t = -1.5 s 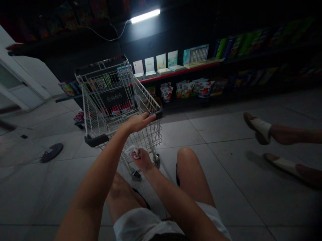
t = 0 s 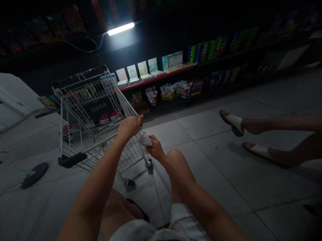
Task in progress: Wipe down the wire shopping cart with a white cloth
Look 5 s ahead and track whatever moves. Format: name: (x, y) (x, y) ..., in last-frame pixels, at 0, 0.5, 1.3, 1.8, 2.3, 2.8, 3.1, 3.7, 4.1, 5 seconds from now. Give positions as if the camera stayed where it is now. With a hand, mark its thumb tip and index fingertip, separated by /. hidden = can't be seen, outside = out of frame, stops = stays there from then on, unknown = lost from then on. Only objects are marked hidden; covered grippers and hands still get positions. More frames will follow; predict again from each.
wire shopping cart: (100, 125) (97, 126) (93, 128) (95, 128) (96, 128) (96, 127) (95, 127) (103, 126) (111, 120) (119, 116)
white cloth: (145, 140) (138, 146) (133, 136) (142, 157) (144, 158) (129, 137) (124, 112) (134, 157) (130, 148) (128, 145)
left hand: (144, 115)/(138, 124) (137, 123)/(132, 133) (139, 147)/(126, 143) (140, 144)/(126, 145) (141, 146)/(126, 145) (141, 152)/(125, 149) (138, 158)/(121, 156) (119, 147)/(112, 159) (130, 135)/(122, 142) (128, 135)/(121, 141)
right hand: (148, 145)/(143, 142) (139, 148)/(135, 141) (132, 145)/(129, 133) (142, 160)/(140, 152) (142, 162)/(139, 160) (135, 141)/(127, 133) (126, 118)/(120, 110) (132, 160)/(129, 151) (129, 149)/(126, 140) unknown

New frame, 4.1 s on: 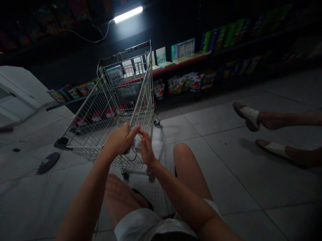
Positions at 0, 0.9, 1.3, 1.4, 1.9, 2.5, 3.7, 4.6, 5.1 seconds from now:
wire shopping cart: (120, 111) (127, 107) (128, 108) (127, 107) (127, 108) (125, 110) (117, 112) (121, 115) (124, 113)
white cloth: (138, 140) (136, 137) (135, 136) (134, 138) (142, 128) (138, 141) (115, 117) (121, 113) (138, 143)
left hand: (139, 126)/(131, 134) (137, 126)/(129, 132) (134, 125)/(128, 132) (133, 125)/(127, 132) (131, 127)/(126, 132) (122, 133)/(118, 137) (111, 127)/(109, 131) (110, 117)/(109, 124) (114, 117)/(112, 122)

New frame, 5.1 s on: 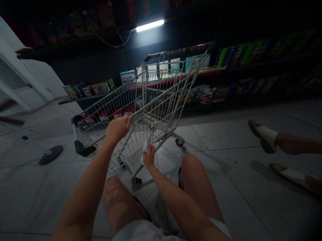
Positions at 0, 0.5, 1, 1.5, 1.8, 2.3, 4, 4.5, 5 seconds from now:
white cloth: (147, 147) (138, 126) (137, 141) (152, 112) (155, 117) (159, 125) (143, 141) (142, 124) (143, 111)
left hand: (131, 118)/(127, 122) (132, 118)/(128, 122) (132, 119)/(128, 123) (133, 119)/(128, 124) (132, 120)/(128, 124) (133, 120)/(129, 125) (134, 120)/(130, 123) (131, 121)/(127, 126) (127, 124)/(123, 130)
right hand: (145, 151)/(146, 142) (137, 129)/(141, 122) (137, 148)/(134, 139) (150, 118)/(151, 107) (124, 150)/(119, 141) (159, 128)/(157, 123) (144, 134)/(145, 132) (140, 135)/(138, 124) (143, 120)/(141, 106)

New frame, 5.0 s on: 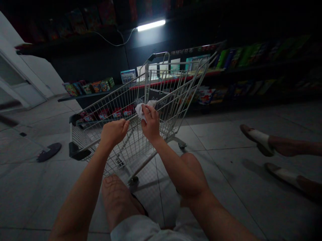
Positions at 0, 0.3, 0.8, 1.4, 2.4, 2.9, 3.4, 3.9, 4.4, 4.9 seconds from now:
wire shopping cart: (139, 117) (137, 118) (136, 115) (138, 114) (139, 114) (139, 114) (139, 114) (138, 114) (136, 117) (131, 120)
white cloth: (144, 110) (140, 134) (147, 118) (171, 115) (160, 132) (154, 145) (154, 139) (157, 130) (156, 100) (180, 93)
left hand: (129, 122)/(124, 127) (124, 121)/(118, 128) (141, 109)/(134, 114) (142, 110)/(135, 114) (144, 110)/(136, 114) (145, 109)/(138, 113) (145, 110)/(138, 114) (145, 110)/(138, 114) (143, 111)/(138, 115) (141, 112)/(137, 116)
right hand: (144, 119)/(142, 105) (141, 141)/(135, 134) (144, 127)/(142, 116) (170, 121)/(172, 113) (159, 137)/(161, 130) (156, 149)/(156, 143) (154, 134)/(155, 130) (154, 138)/(150, 135) (152, 110)/(145, 101) (182, 90)/(177, 82)

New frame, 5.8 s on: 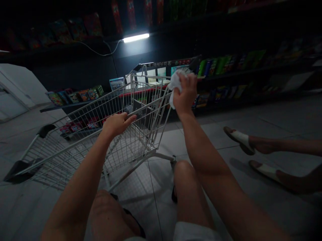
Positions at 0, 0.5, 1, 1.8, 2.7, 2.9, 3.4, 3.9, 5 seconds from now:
wire shopping cart: (112, 131) (111, 132) (113, 131) (112, 130) (109, 134) (109, 133) (110, 134) (109, 135) (107, 136)
white cloth: (176, 86) (159, 119) (156, 123) (150, 132) (147, 135) (142, 151) (146, 163) (162, 135) hidden
left hand: (136, 116)/(126, 123) (137, 118)/(126, 123) (137, 118)/(127, 123) (136, 120)/(125, 124) (134, 126)/(121, 129) (134, 126)/(122, 129) (135, 126)/(123, 129) (136, 126)/(123, 127) (131, 129)/(118, 131)
right hand: (174, 89)/(172, 77) (156, 125)/(154, 119) unknown

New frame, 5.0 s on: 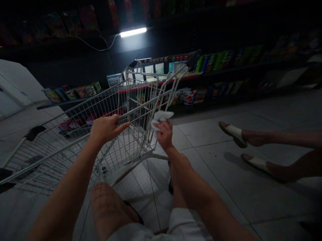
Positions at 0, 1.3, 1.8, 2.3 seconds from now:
wire shopping cart: (106, 131) (85, 138) (75, 144) (80, 143)
left hand: (128, 124)/(116, 126) (99, 138)/(86, 142) (112, 115)/(109, 112) (148, 71)/(148, 91)

